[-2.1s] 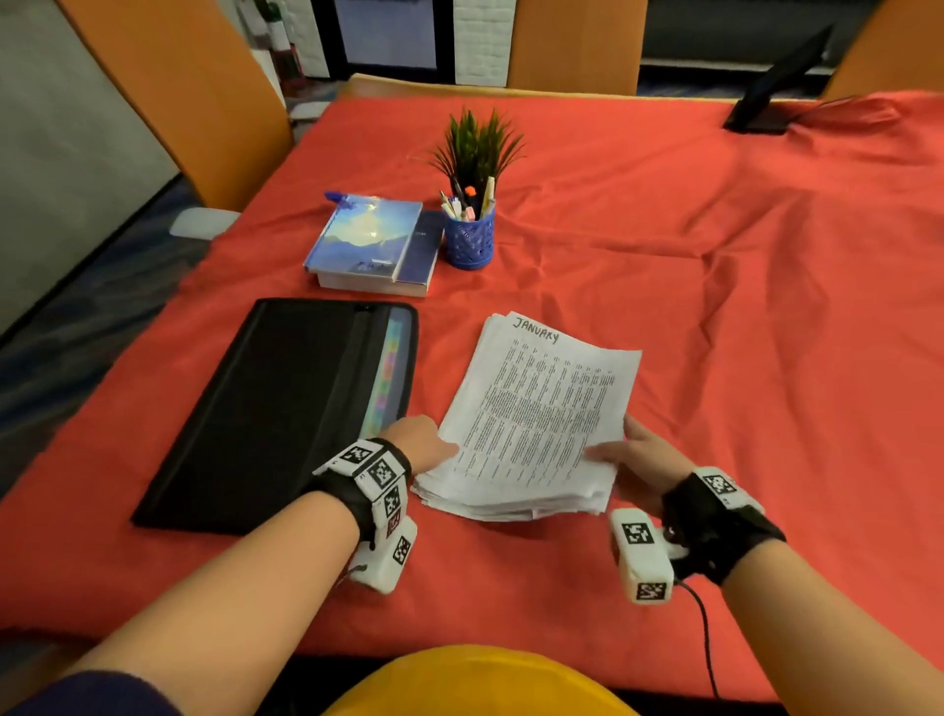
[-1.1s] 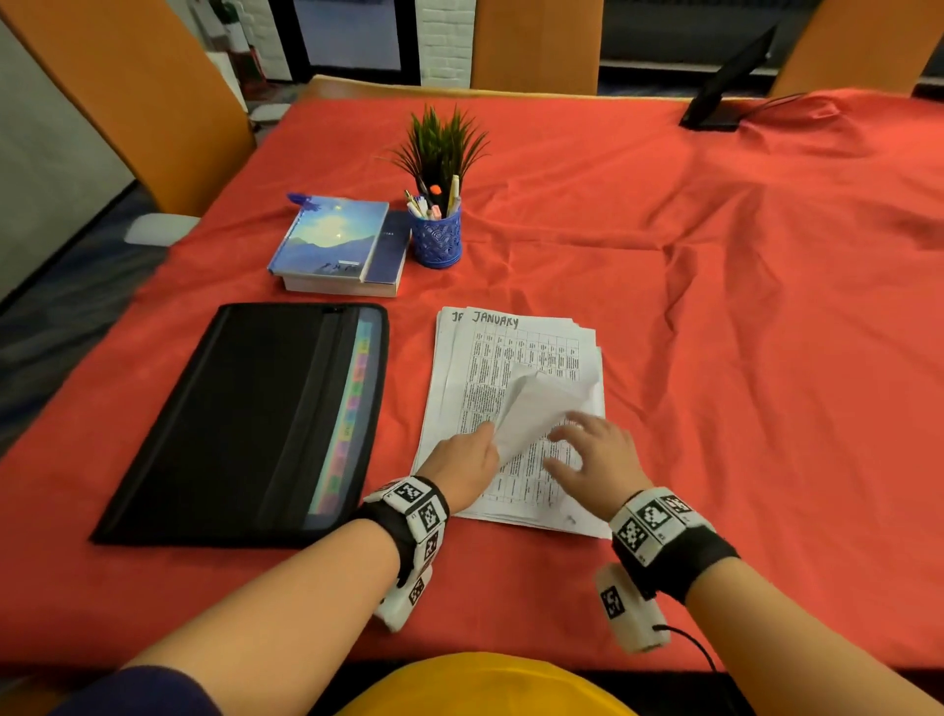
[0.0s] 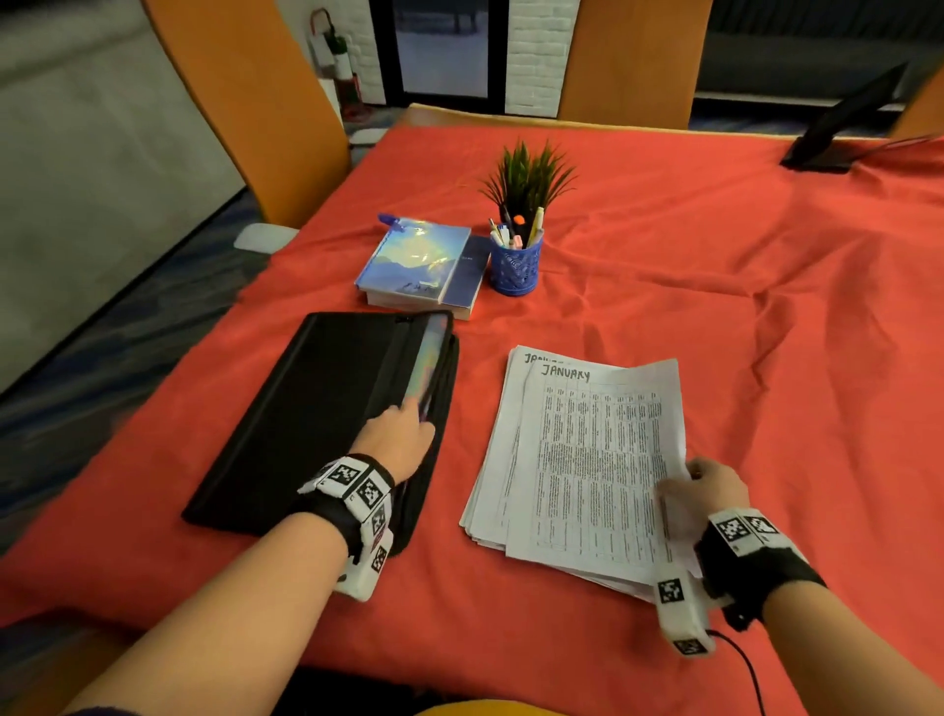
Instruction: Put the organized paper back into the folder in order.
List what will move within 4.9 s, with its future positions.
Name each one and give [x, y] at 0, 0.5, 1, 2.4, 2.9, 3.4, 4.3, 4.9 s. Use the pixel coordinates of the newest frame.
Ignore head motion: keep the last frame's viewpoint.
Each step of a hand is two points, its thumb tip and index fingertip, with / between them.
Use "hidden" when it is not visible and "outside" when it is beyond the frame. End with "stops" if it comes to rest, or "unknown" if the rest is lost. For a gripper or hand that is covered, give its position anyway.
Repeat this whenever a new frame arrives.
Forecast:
black accordion folder: [333, 421] [383, 407] [383, 413] [377, 417] [378, 416] [376, 415] [371, 409] [338, 413]
January paper sheets: [593, 465] [580, 468] [573, 468] [544, 482] [546, 483] [569, 454] [628, 373] [499, 380]
left hand: [421, 421]/[409, 414] [327, 356]/[362, 333] [345, 370]/[377, 341] [370, 377]/[397, 350] [372, 379]/[400, 350] [369, 379]/[398, 349] [339, 369]/[369, 332] [360, 361]/[390, 331]
right hand: [672, 489]/[669, 479] [638, 493]/[663, 472] [633, 473]/[646, 478] [628, 495]/[631, 484] [630, 492]/[628, 477] [646, 461]/[647, 459] [691, 404]/[692, 381] [556, 366]/[555, 342]

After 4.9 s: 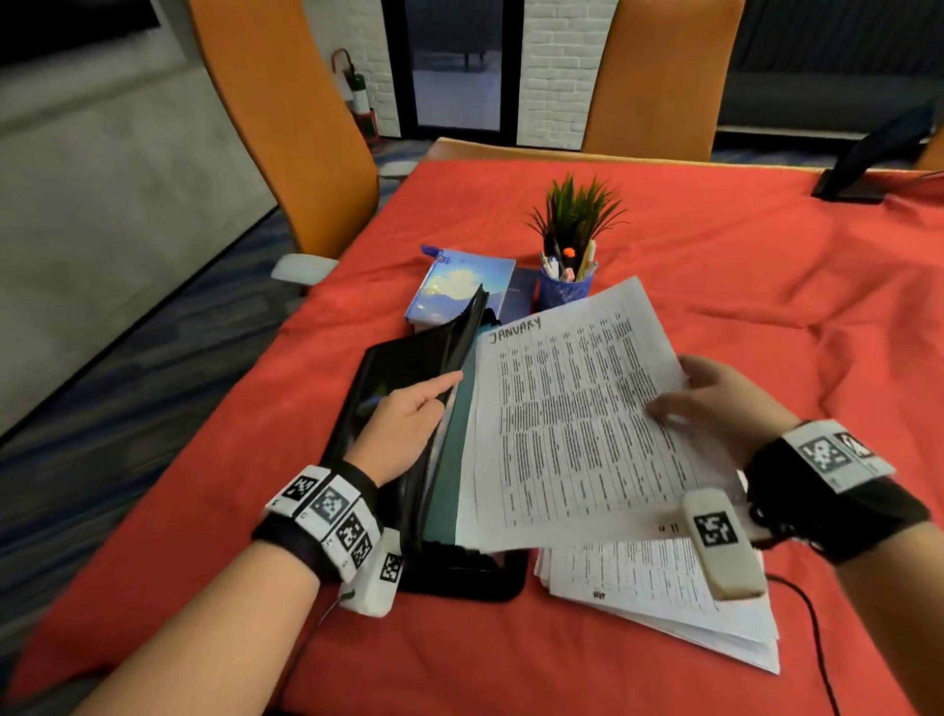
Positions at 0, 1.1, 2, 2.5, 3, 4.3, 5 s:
black accordion folder: [420, 458] [433, 451] [461, 454] [452, 435] [448, 442] [435, 438] [423, 440]
January paper sheets: [583, 421] [479, 419] hidden hidden hidden hidden hidden
February paper sheets: [649, 573] [649, 573] [649, 573] [699, 507] [643, 510] [707, 503] [665, 427]
left hand: [440, 402]/[468, 369] [445, 386]/[467, 353] [446, 419]/[472, 344] [398, 406]/[413, 336] [401, 416]/[421, 346] [391, 412]/[408, 342] [385, 417]/[408, 344]
right hand: [647, 407]/[643, 382] [496, 415]/[507, 400] [691, 552]/[736, 535] [772, 549]/[765, 551] [714, 542]/[715, 535] [763, 547]/[781, 528] [775, 407]/[756, 389]

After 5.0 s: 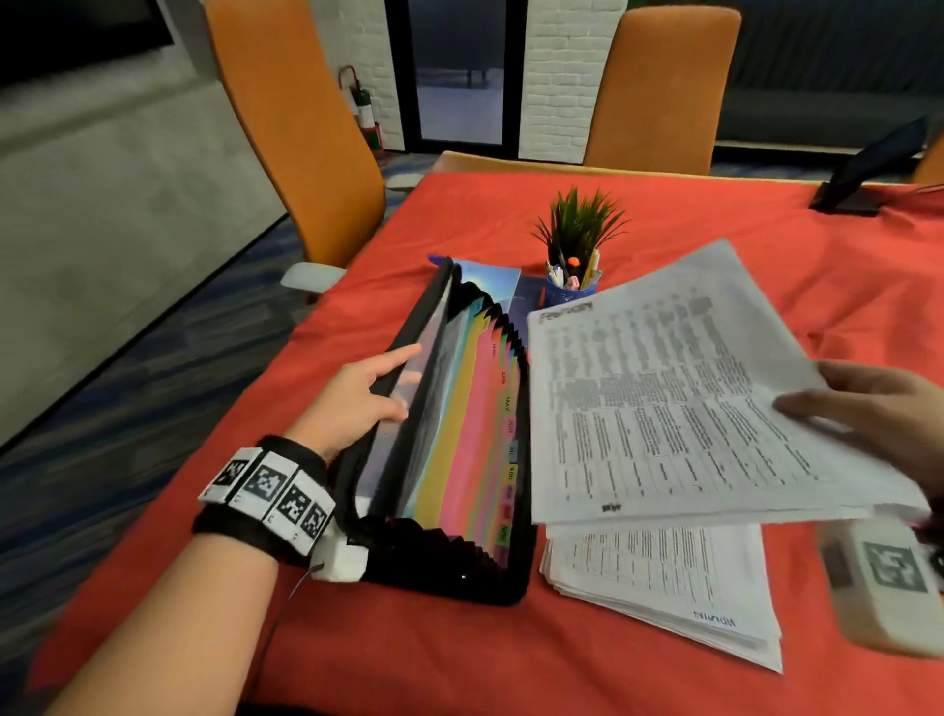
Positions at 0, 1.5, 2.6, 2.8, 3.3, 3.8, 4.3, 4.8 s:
black accordion folder: [435, 440] [437, 467] [459, 448] [460, 447] [464, 446] [465, 443] [463, 440] [456, 439]
February paper sheets: [679, 402] [549, 361] [455, 439] hidden hidden hidden hidden hidden
March paper sheets: [656, 561] [656, 561] [656, 561] [656, 561] [661, 506] [667, 503] [688, 503] [736, 448]
left hand: [399, 417]/[422, 347] [415, 418]/[442, 350] [427, 415]/[453, 353] [426, 419]/[452, 349] [426, 415]/[452, 345] [425, 416]/[452, 345] [420, 413]/[447, 342] [416, 410]/[439, 341]
right hand: [775, 405]/[757, 388] [635, 348]/[611, 338] [473, 445]/[473, 446] [476, 451]/[480, 461] [699, 549]/[746, 537] [755, 545]/[749, 526] [763, 539]/[752, 529] [778, 478]/[778, 461]

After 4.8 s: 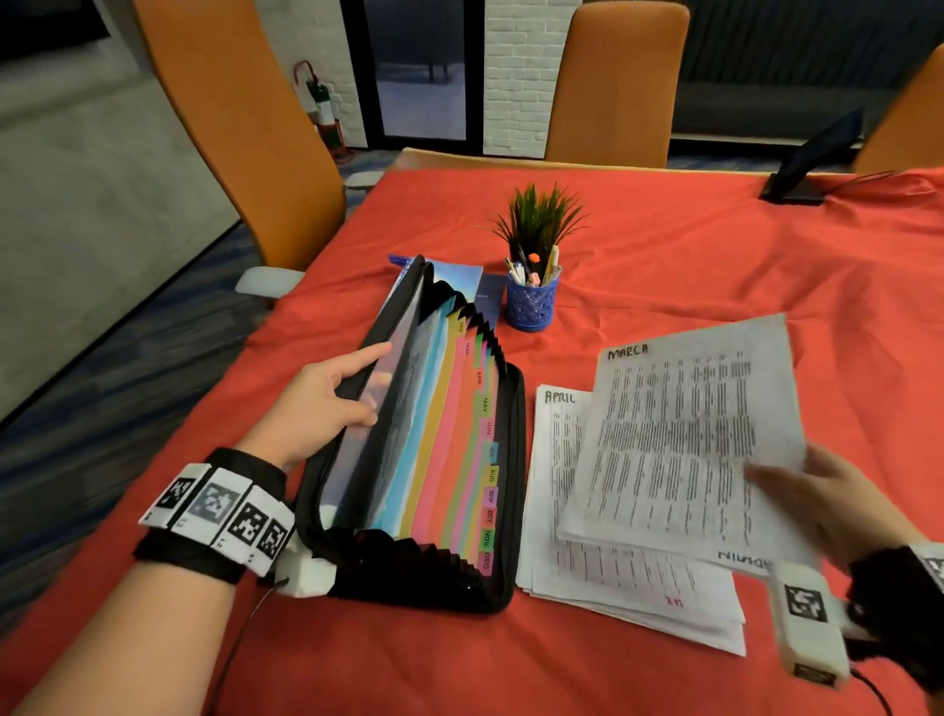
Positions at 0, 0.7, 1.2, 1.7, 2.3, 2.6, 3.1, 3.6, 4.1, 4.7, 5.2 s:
black accordion folder: [413, 447] [402, 449] [407, 458] [401, 461] [409, 453] [416, 449] [413, 441] [406, 433] [402, 433] [397, 433] [392, 431]
March paper sheets: [686, 443] [587, 458] [531, 395] [497, 390] [435, 429] [409, 449] hidden hidden hidden hidden hidden
April paper sheets: [605, 539] [605, 539] [605, 539] [605, 539] [605, 539] [605, 539] [605, 539] [642, 505] [624, 506] [624, 508] [632, 504]
left hand: [370, 420]/[391, 346] [369, 419]/[393, 346] [379, 424]/[406, 346] [372, 421]/[397, 344] [379, 419]/[407, 346] [377, 415]/[402, 342] [368, 413]/[388, 335] [352, 407]/[368, 329] [346, 408]/[361, 329] [341, 409]/[353, 329] [336, 407]/[349, 328]
right hand: [730, 468]/[731, 450] [683, 461]/[647, 423] [596, 373]/[578, 336] [570, 366]/[553, 328] [474, 425]/[488, 391] [456, 444]/[464, 450] [647, 501]/[694, 485] [729, 532]/[731, 531] [710, 538]/[707, 536] [709, 548]/[698, 533] [734, 533]/[719, 475]

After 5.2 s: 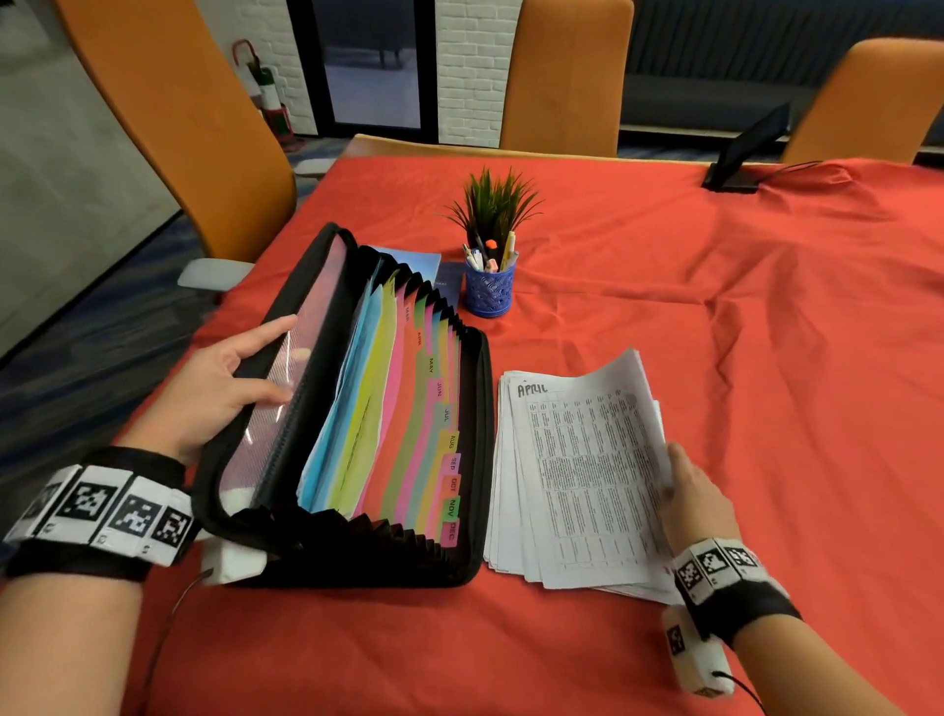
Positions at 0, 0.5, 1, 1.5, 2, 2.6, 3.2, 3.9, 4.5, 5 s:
April paper sheets: [590, 475] [593, 486] [588, 495] [581, 508] [593, 507] [595, 490] [586, 488] [565, 494] [636, 336] [419, 415]
left hand: [292, 396]/[302, 315] [292, 396]/[305, 315] [291, 396]/[302, 315] [295, 396]/[306, 315] [296, 402]/[312, 321] [285, 407]/[300, 320] [285, 407]/[304, 321] [271, 397]/[281, 312] [285, 400]/[294, 317] [301, 404]/[320, 322]
right hand: [683, 497]/[669, 445] [673, 497]/[666, 448] [671, 499]/[653, 477] [640, 500]/[655, 502] [658, 446]/[675, 446] [660, 436]/[653, 438] [630, 411]/[645, 424] [624, 505]/[627, 496] [732, 352]/[723, 332] [638, 395]/[610, 366]

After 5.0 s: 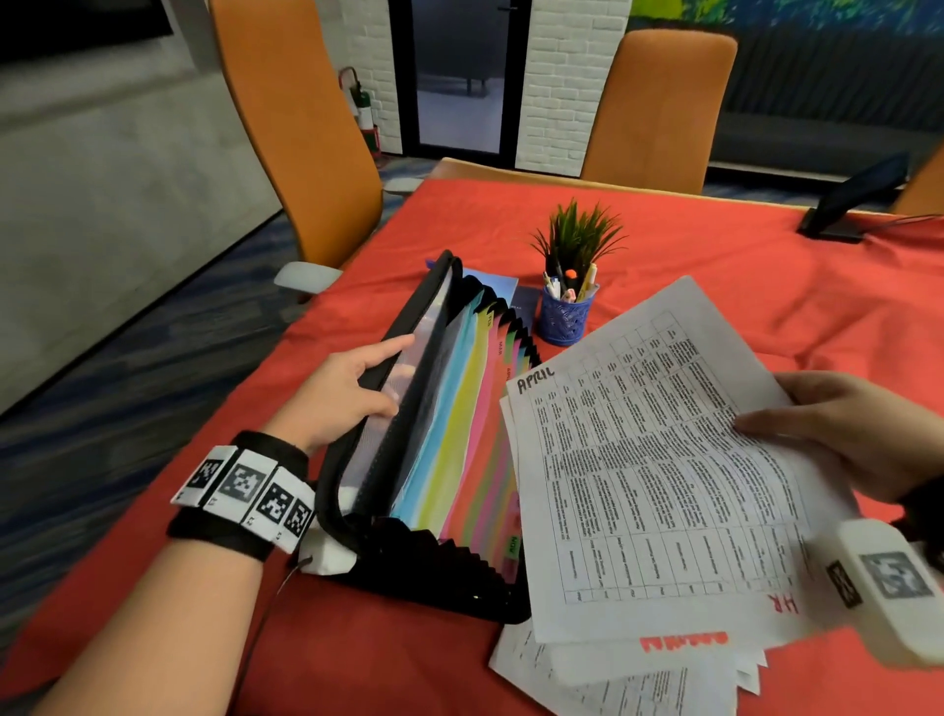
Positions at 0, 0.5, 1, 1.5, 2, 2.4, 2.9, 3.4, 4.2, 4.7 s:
black accordion folder: [432, 447] [428, 449] [424, 457] [421, 462] [403, 457] [407, 452] [405, 447] [411, 449] [441, 443] [429, 415]
April paper sheets: [664, 472] [619, 481] [592, 413] [580, 479] [570, 426] [552, 402] [560, 407] [543, 406] [477, 429] [477, 429]
May paper sheet: [619, 682] [619, 682] [619, 682] [619, 682] [619, 682] [619, 682] [619, 682] [619, 682] [619, 682] [650, 592]
left hand: [389, 412]/[416, 337] [390, 412]/[420, 340] [391, 414]/[418, 342] [392, 418]/[420, 347] [370, 408]/[402, 330] [373, 405]/[404, 329] [367, 398]/[399, 324] [374, 402]/[408, 327] [392, 400]/[420, 323] [355, 385]/[384, 308]
right hand: [744, 453]/[706, 417] [676, 446]/[656, 418] [655, 348]/[637, 327] [645, 398]/[618, 389] [626, 389]/[628, 378] [612, 365]/[614, 357] [629, 356]/[624, 347] [612, 369]/[613, 367] [528, 439]/[518, 437] [704, 596]/[762, 583]

